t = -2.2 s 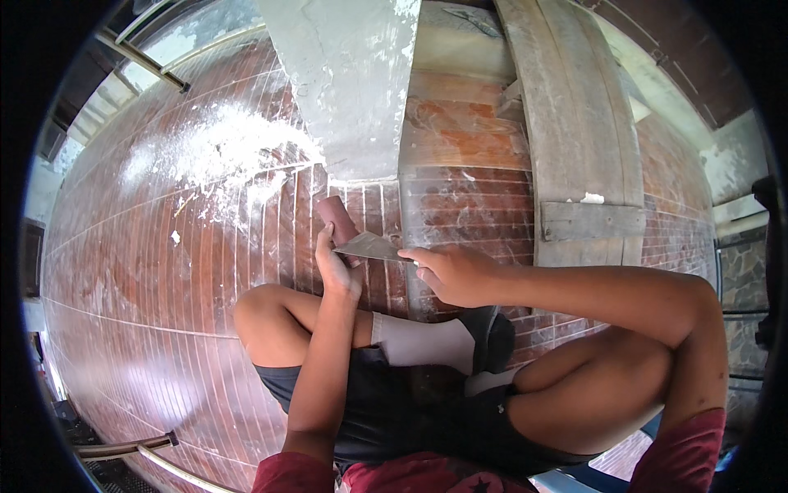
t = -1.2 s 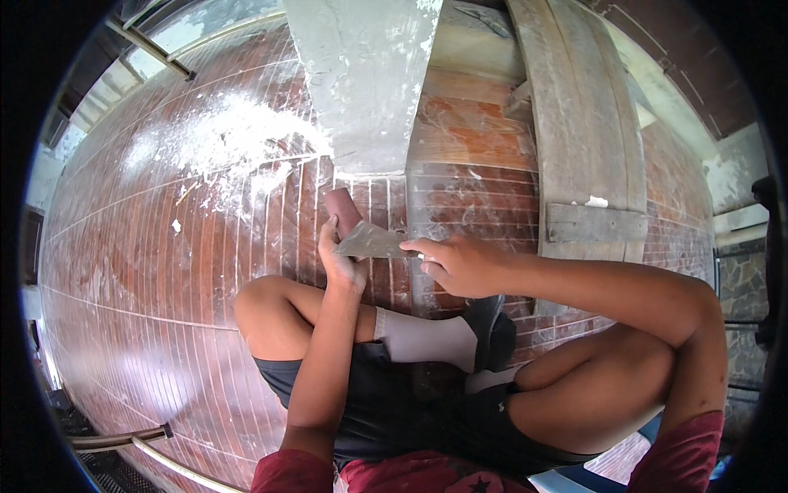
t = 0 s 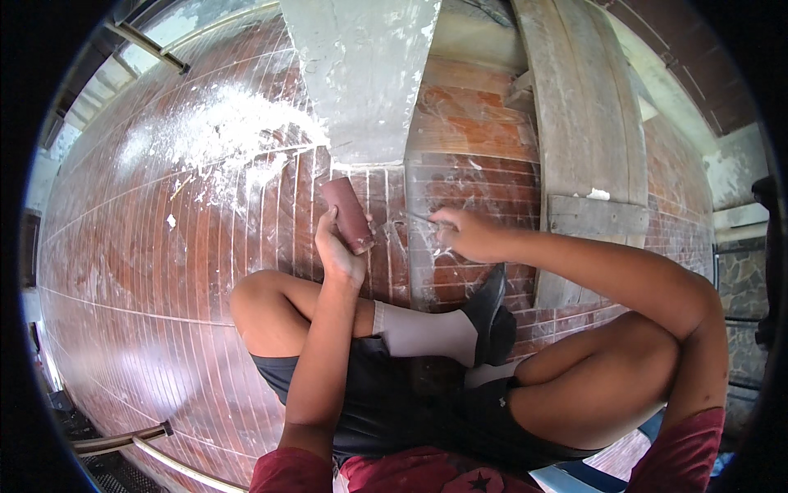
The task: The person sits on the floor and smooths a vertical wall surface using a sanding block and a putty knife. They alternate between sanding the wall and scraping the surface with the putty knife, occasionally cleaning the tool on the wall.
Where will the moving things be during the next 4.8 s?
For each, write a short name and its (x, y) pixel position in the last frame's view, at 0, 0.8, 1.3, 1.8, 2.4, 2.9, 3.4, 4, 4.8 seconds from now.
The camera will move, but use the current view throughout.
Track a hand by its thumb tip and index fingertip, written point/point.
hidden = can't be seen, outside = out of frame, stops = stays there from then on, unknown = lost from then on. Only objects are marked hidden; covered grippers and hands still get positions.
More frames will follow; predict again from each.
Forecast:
metal putty knife with wooden handle: (426, 222) (398, 209) (412, 217) (439, 209) (397, 141) (418, 70) (403, 53) (397, 68) (396, 57)
left hand: (332, 209)/(349, 201) (336, 202)/(354, 194) (334, 204)/(352, 196) (316, 206)/(339, 190) (346, 203)/(368, 194) (331, 206)/(355, 197) (333, 206)/(355, 197) (339, 204)/(362, 198) (340, 205)/(359, 198)
right hand: (441, 235)/(434, 222) (423, 224)/(417, 216) (433, 224)/(433, 224) (458, 216)/(460, 220) (430, 156)/(433, 152) (460, 82)/(462, 72) (449, 82)/(452, 78) (434, 83)/(438, 70) (439, 82)/(441, 79)

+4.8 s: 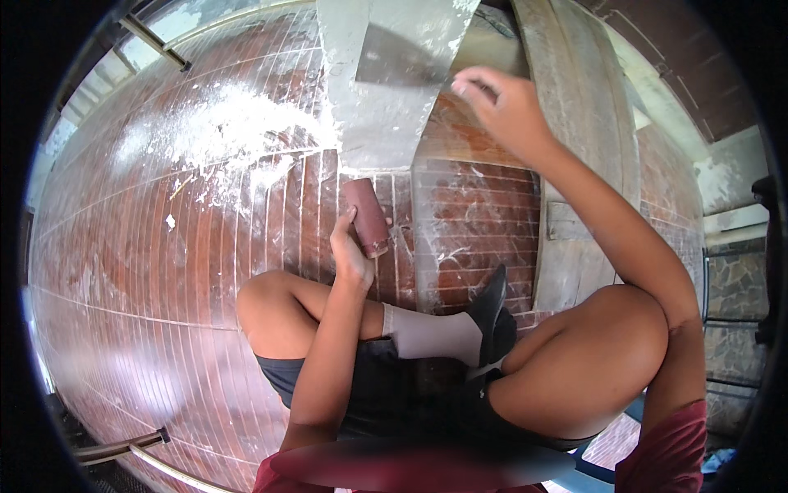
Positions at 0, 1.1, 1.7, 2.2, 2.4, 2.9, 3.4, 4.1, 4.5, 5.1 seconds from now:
reddish sandpaper-wrapped sanding block: (367, 217) (368, 219) (369, 219) (369, 220) (366, 220) (338, 182) (360, 23) (384, 28) (341, 29) (376, 208)
metal putty knife with wooden handle: (416, 65) (432, 60) (439, 69) (447, 58) (459, 107) (476, 270) (471, 238) (483, 244) (486, 231) (455, 78)
left hand: (350, 208)/(368, 202) (352, 212)/(369, 207) (355, 210)/(370, 206) (355, 211)/(370, 207) (354, 212)/(369, 209) (342, 170)/(318, 164) (380, 22)/outside (399, 38)/(371, 2) (368, 48)/(337, 21) (382, 218)/(365, 201)
right hand: (457, 93)/(457, 89) (470, 93)/(472, 86) (481, 83)/(481, 77) (494, 85)/(492, 79) (493, 126)/(491, 122) (491, 263)/(495, 255) (490, 238)/(497, 237) (498, 244)/(505, 243) (503, 233)/(502, 228) (486, 93)/(488, 78)

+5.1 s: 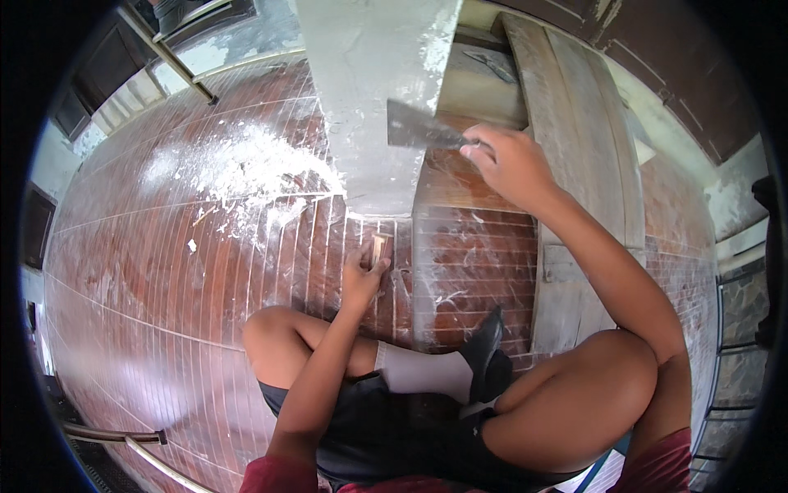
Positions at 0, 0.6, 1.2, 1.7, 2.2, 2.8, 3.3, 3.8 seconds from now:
reddish sandpaper-wrapped sanding block: (379, 251) (392, 254) (361, 212) (360, 134) (397, 221) (326, 248) (323, 245) (315, 244)
metal putty knife with wooden handle: (437, 133) (447, 121) (479, 224) (455, 267) (451, 283) (451, 283) (452, 282) (479, 281)
left hand: (384, 261)/(370, 245) (397, 259)/(385, 243) (374, 220)/(352, 200) (376, 141)/(344, 121) (404, 220)/(383, 207) (317, 239)/(325, 243) (310, 235)/(318, 239) (300, 234)/(308, 237)
right hand: (467, 145)/(471, 130) (479, 147)/(486, 137) (495, 231)/(499, 231) (473, 271)/(469, 265) (477, 271)/(470, 258) (500, 306)/(494, 293) (470, 301)/(471, 285) (496, 303)/(497, 293)

